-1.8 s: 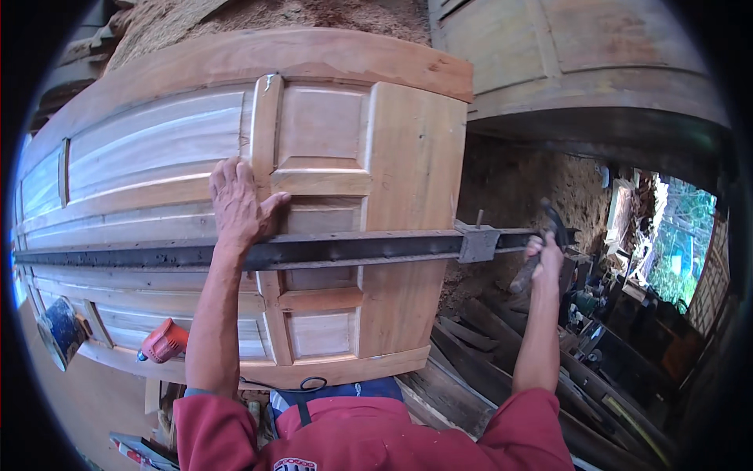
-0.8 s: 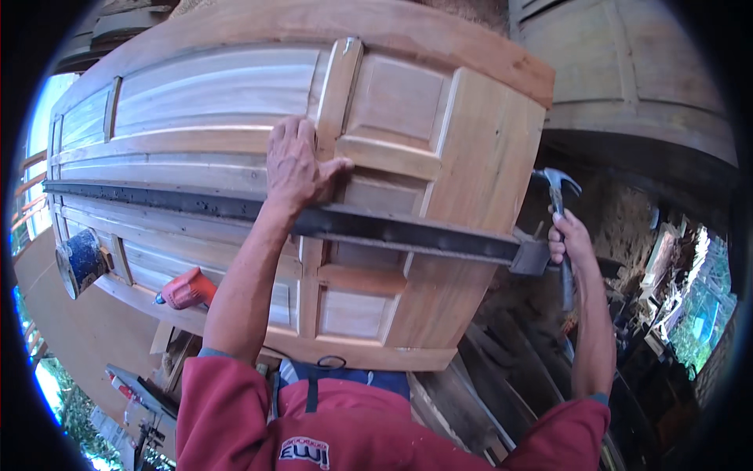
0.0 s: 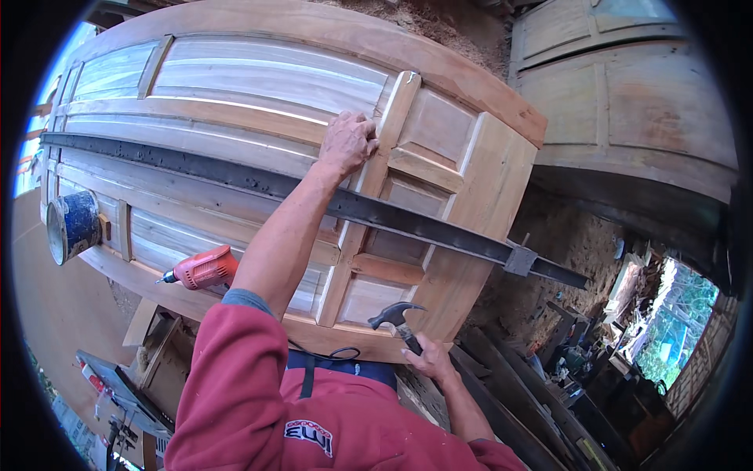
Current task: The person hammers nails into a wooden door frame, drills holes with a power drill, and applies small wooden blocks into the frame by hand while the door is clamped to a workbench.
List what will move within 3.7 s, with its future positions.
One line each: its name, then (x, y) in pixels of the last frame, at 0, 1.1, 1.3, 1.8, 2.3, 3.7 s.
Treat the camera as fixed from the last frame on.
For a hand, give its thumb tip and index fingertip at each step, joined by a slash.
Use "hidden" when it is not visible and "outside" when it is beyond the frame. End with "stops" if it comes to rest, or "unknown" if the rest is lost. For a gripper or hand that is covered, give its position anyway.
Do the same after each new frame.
orange power drill: (206, 268) (215, 268) (213, 268) (425, 283) (498, 202) (497, 191)
left hand: (378, 144)/(370, 141) (172, 258)/(189, 262) (172, 254)/(188, 253) (355, 192)/(377, 216) (415, 141)/(440, 152) (405, 142)/(430, 149)
right hand: (403, 352)/(415, 346) (279, 318)/(278, 286) (242, 307)/(245, 263) (411, 343)/(425, 306) (486, 231)/(515, 175) (470, 212)/(488, 151)

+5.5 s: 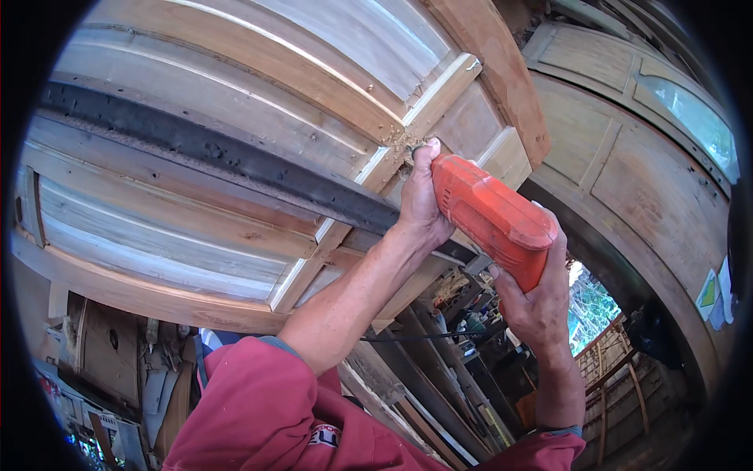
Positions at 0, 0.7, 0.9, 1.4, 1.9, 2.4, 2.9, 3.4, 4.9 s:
orange power drill: (492, 214) (486, 209) (485, 208) (477, 201) (524, 236) (512, 225) (509, 225) (498, 221) (483, 206)
left hand: (430, 140)/(460, 160) (425, 138)/(451, 157) (425, 137)/(449, 156) (416, 132)/(444, 150) (452, 151)/(491, 178) (434, 142)/(475, 167) (431, 143)/(475, 167) (427, 138)/(465, 165) (413, 133)/(451, 153)
right hand: (504, 267)/(541, 202) (496, 261)/(534, 198) (496, 259)/(534, 195) (488, 250)/(522, 186) (526, 307)/(573, 247) (515, 290)/(556, 233) (512, 287)/(555, 229) (506, 279)/(548, 217) (501, 269)/(534, 204)

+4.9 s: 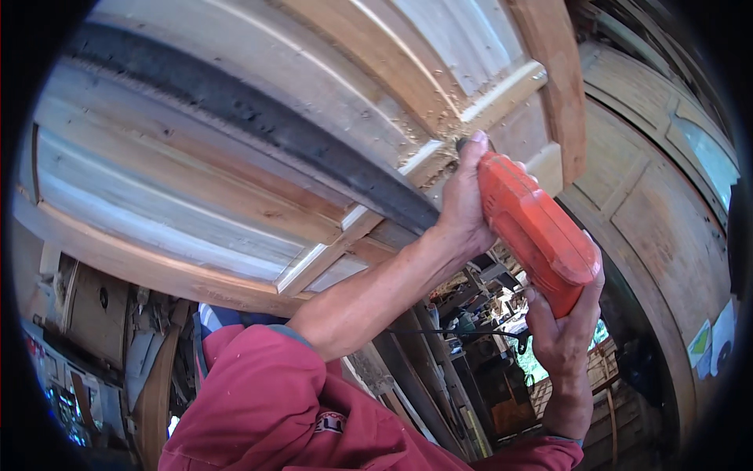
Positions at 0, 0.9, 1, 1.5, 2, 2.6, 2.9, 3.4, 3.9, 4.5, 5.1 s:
claw hammer: (368, 289) (368, 289) (368, 289) (368, 289) (368, 289) (365, 301) (482, 288) (533, 211) (554, 199) (558, 196) (552, 192)
orange power drill: (533, 226) (538, 288) (535, 287) (534, 288) (525, 307) (360, 329) (349, 326) (355, 325) (353, 326) (399, 346) (526, 296)
left hand: (472, 133)/(507, 163) (523, 218)/(532, 244) (520, 219)/(530, 245) (523, 217)/(528, 242) (520, 235)/(524, 257) (359, 284)/(347, 287) (342, 288)/(331, 285) (343, 290)/(332, 287) (338, 288)/(330, 285) (401, 305)/(387, 303) (524, 227)/(525, 252)
right hand: (538, 293)/(583, 235) (530, 327)/(562, 302) (528, 325)/(563, 299) (525, 324)/(564, 299) (522, 343)/(531, 312) (357, 312)/(367, 306) (470, 301)/(479, 283) (535, 220)/(540, 205) (544, 217)/(554, 199) (552, 200)/(549, 194) (506, 338)/(538, 311)

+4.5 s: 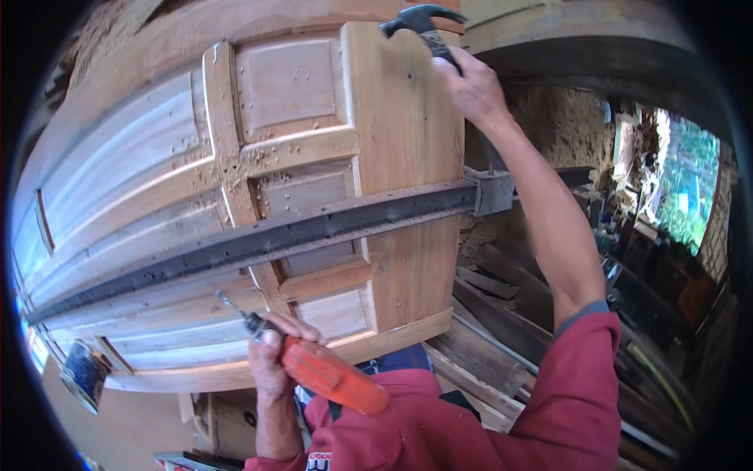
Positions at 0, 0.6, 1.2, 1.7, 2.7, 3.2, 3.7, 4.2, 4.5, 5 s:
orange power drill: (326, 372) (496, 205) (486, 179) (493, 179) (474, 152) (457, 162) (442, 159) (535, 189) (496, 344) (428, 350)
left hand: (268, 336)/(294, 334) (399, 132)/(444, 151) (381, 124)/(435, 133) (387, 126)/(440, 131) (375, 118)/(419, 111) (368, 125)/(415, 120) (355, 127)/(395, 122) (401, 135)/(464, 135) (431, 271)/(471, 292) (389, 293)/(418, 303)
right hand: (438, 61)/(441, 58) (516, 287)/(546, 208) (521, 255)/(540, 176) (526, 255)/(548, 182) (518, 222)/(525, 122) (495, 223)/(494, 122) (477, 208)/(467, 116) (576, 286)/(608, 197) (499, 394)/(528, 346) (440, 389)/(468, 355)

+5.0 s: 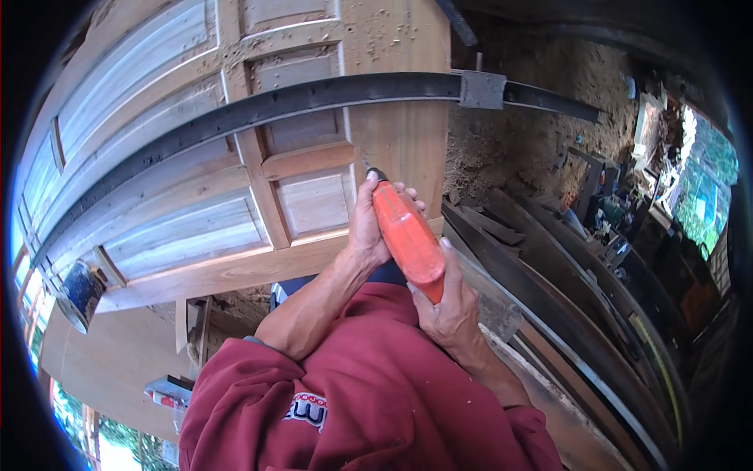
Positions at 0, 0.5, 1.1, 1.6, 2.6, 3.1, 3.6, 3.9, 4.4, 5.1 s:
orange power drill: (406, 235) (410, 223) (414, 220) (419, 216) (418, 201) (411, 193) (409, 188) (409, 184) (409, 186) (420, 189)
left hand: (371, 172)/(400, 188) (370, 165)/(402, 177) (371, 162)/(403, 175) (374, 159)/(403, 171) (374, 154)/(399, 164) (372, 150)/(396, 159) (372, 146)/(396, 155) (373, 145)/(397, 152) (373, 143)/(395, 147) (371, 152)/(396, 153)
right hand: (416, 285)/(447, 240) (421, 273)/(446, 223) (424, 272)/(448, 217) (421, 266)/(446, 205) (420, 248)/(435, 190) (413, 241)/(428, 184) (414, 232)/(425, 176) (417, 229)/(423, 174) (416, 226)/(422, 173) (421, 236)/(430, 179)

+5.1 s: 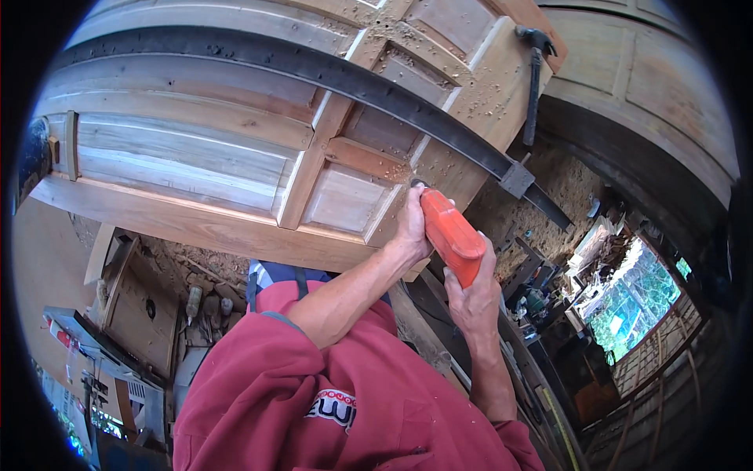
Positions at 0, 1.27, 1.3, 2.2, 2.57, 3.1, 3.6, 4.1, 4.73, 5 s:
orange power drill: (451, 233) (350, 267) (354, 264) (193, 179) stops
left hand: (418, 183)/(436, 194) (276, 212)/(318, 215) (284, 210)/(324, 215) (149, 150)/(167, 162) (87, 163)/(79, 175) unknown
right hand: (450, 272)/(481, 233) (415, 165)/(401, 160) (418, 166)/(404, 161) (404, 192)/(406, 175) (304, 202)/(303, 185) (327, 209)/(328, 195) (358, 229)/(360, 215) (464, 215)/(464, 202) (474, 184)/(471, 175) (499, 172)/(498, 162)

